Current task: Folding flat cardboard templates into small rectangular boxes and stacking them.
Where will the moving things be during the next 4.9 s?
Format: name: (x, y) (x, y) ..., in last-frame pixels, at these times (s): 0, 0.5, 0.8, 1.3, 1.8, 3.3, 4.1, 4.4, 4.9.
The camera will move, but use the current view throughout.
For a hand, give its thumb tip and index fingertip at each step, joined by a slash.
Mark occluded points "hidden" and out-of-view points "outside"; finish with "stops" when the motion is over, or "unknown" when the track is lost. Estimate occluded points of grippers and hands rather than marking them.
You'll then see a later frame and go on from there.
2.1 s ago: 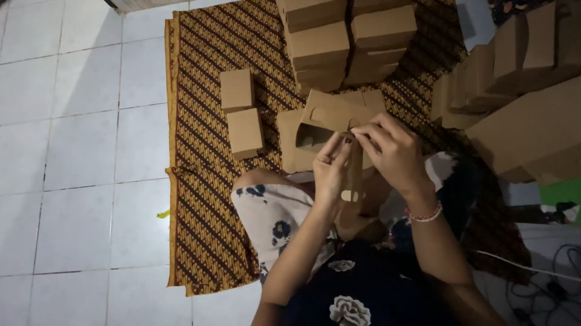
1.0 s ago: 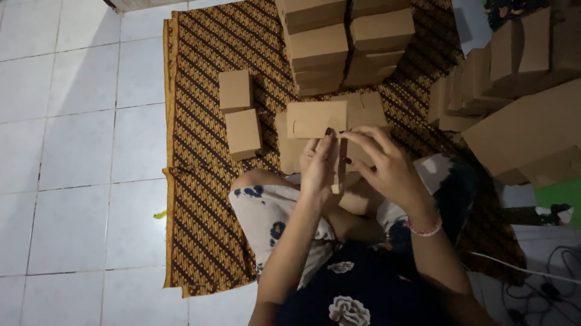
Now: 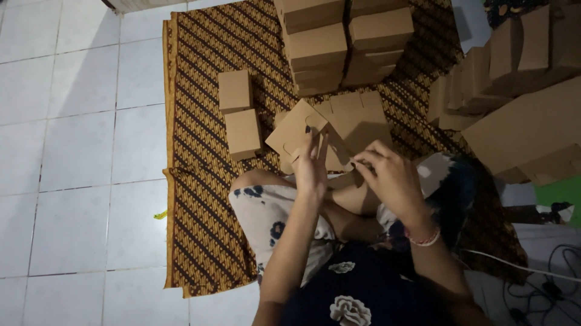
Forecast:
brown cardboard box with scalloped lid: (310, 138) (320, 144) (331, 148) (335, 144) (333, 159) (328, 155) (326, 154) (328, 147) (338, 147)
left hand: (312, 131)/(309, 129) (314, 138)/(319, 138) (331, 148)/(328, 144) (370, 164)/(372, 160) (363, 151)/(369, 149) (358, 147)/(364, 150) (357, 152)/(363, 149) (351, 144)/(356, 144) (314, 137)/(309, 146)
right hand: (356, 166)/(358, 165) (357, 157)/(360, 152) (364, 142)/(365, 141) (371, 134)/(373, 135) (375, 139)/(378, 139) (372, 144)/(375, 143) (372, 142)/(374, 140) (366, 146)/(370, 144) (399, 131)/(390, 121)

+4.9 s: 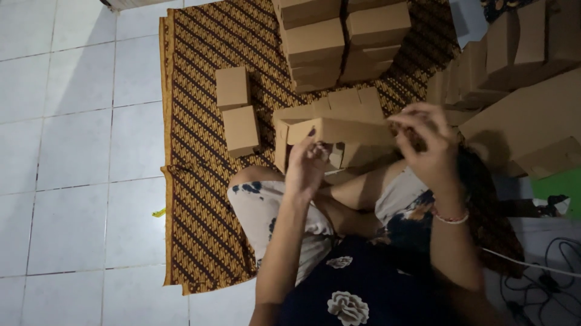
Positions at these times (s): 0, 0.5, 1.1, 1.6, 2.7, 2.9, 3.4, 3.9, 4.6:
brown cardboard box with scalloped lid: (338, 143) (333, 131) (334, 132) (338, 142) (340, 145) (341, 145) (341, 145) (340, 141) (335, 143)
left hand: (313, 133)/(309, 142) (276, 134)/(277, 132) (284, 136)/(280, 134) (284, 136)/(304, 137) (344, 143)/(344, 129) (347, 144)/(347, 128) (350, 144)/(348, 130) (347, 140)/(343, 127) (352, 146)/(349, 126)
right hand: (399, 127)/(390, 117) (383, 128)/(399, 96) (385, 113)/(385, 98) (378, 110)/(379, 108) (365, 128)/(369, 129) (365, 130)/(370, 130) (366, 128)/(368, 129) stops

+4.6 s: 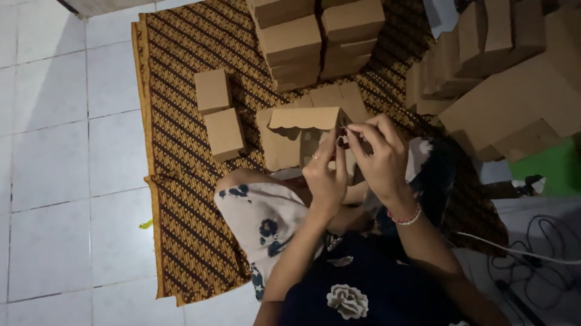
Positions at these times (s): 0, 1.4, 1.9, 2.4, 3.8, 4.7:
brown cardboard box with scalloped lid: (322, 143) (320, 135) (307, 133) (307, 121) (298, 133) (293, 102)
left hand: (339, 144)/(334, 125) (343, 142)/(332, 119) (329, 138)/(312, 116) (332, 130)/(314, 110) (218, 168)/(211, 145) (294, 143)/(228, 122)
right hand: (349, 127)/(350, 126) (347, 117)/(347, 118) (323, 119)/(326, 115) (324, 123)/(322, 120) (339, 100)/(347, 50) (353, 107)/(358, 60)

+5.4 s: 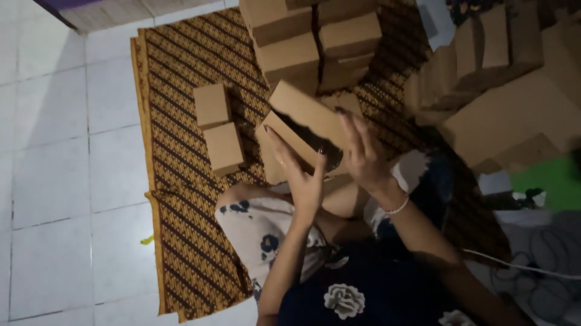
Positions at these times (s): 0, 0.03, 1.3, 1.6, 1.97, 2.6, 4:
brown cardboard box with scalloped lid: (305, 127) (306, 129) (309, 128) (304, 125) (310, 127) (308, 129) (308, 178)
left hand: (325, 149)/(268, 128) (323, 150)/(269, 128) (319, 154)/(267, 143) (295, 150)/(252, 143) (340, 161)/(265, 146) (332, 176)/(266, 155) (285, 190)/(269, 167)
right hand: (355, 132)/(340, 110) (352, 133)/(336, 113) (352, 150)/(321, 136) (337, 158)/(311, 147) (356, 151)/(323, 138) (332, 169)/(326, 142) (336, 174)/(338, 152)

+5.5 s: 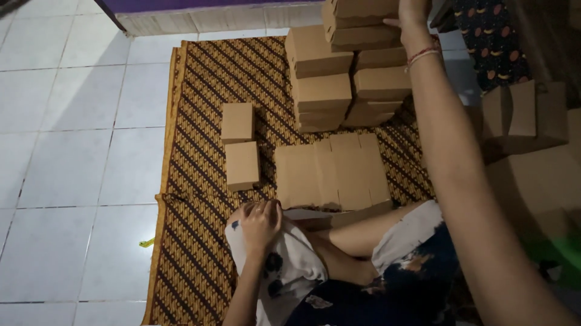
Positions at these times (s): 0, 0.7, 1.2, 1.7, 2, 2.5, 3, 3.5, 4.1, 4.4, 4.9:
brown cardboard box with scalloped lid: (365, 11) (378, 1) stops
left hand: (278, 205)/(274, 203) (279, 205)/(276, 199) (279, 205)/(273, 197) (277, 206)/(273, 201) (272, 208)/(269, 202) (273, 206)/(272, 201) (274, 207)/(272, 201) (273, 207)/(269, 200) (271, 209)/(267, 201) (269, 208)/(267, 201) (301, 215)/(289, 193)
right hand: outside outside (371, 164)/(368, 158) (363, 184)/(367, 169) (366, 183)/(379, 180) (366, 177)/(382, 175) (375, 164)/(382, 163) (373, 162)/(372, 162) (373, 165)/(379, 143) (372, 165)/(374, 142) (378, 202)/(387, 186)

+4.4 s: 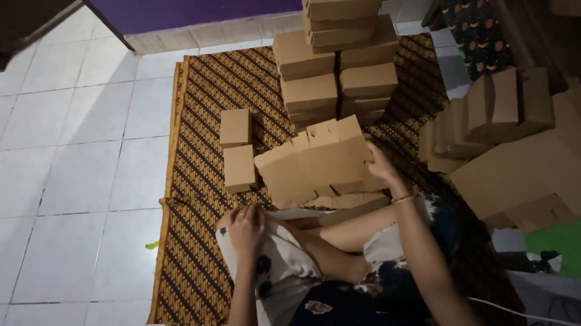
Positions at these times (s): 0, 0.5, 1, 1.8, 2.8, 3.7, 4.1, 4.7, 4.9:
flat brown cardboard box template: (320, 164) (317, 166) (296, 203) (341, 234) (336, 218) (308, 221) (307, 224) (308, 218) (309, 218)
left hand: (261, 211)/(259, 205) (289, 215)/(277, 195) (297, 232)/(279, 200) (325, 259)/(328, 259) (320, 245)/(313, 241) (334, 251)/(335, 238) (337, 247)/(335, 233) (333, 242)/(334, 230) (336, 240)/(336, 228)
right hand: (363, 163)/(364, 141) (369, 199)/(376, 182) (325, 267)/(308, 244) (364, 234)/(361, 217) (373, 230)/(372, 223) (351, 232)/(355, 226) (352, 231)/(354, 225) (350, 226)/(351, 220) (350, 226)/(352, 219)

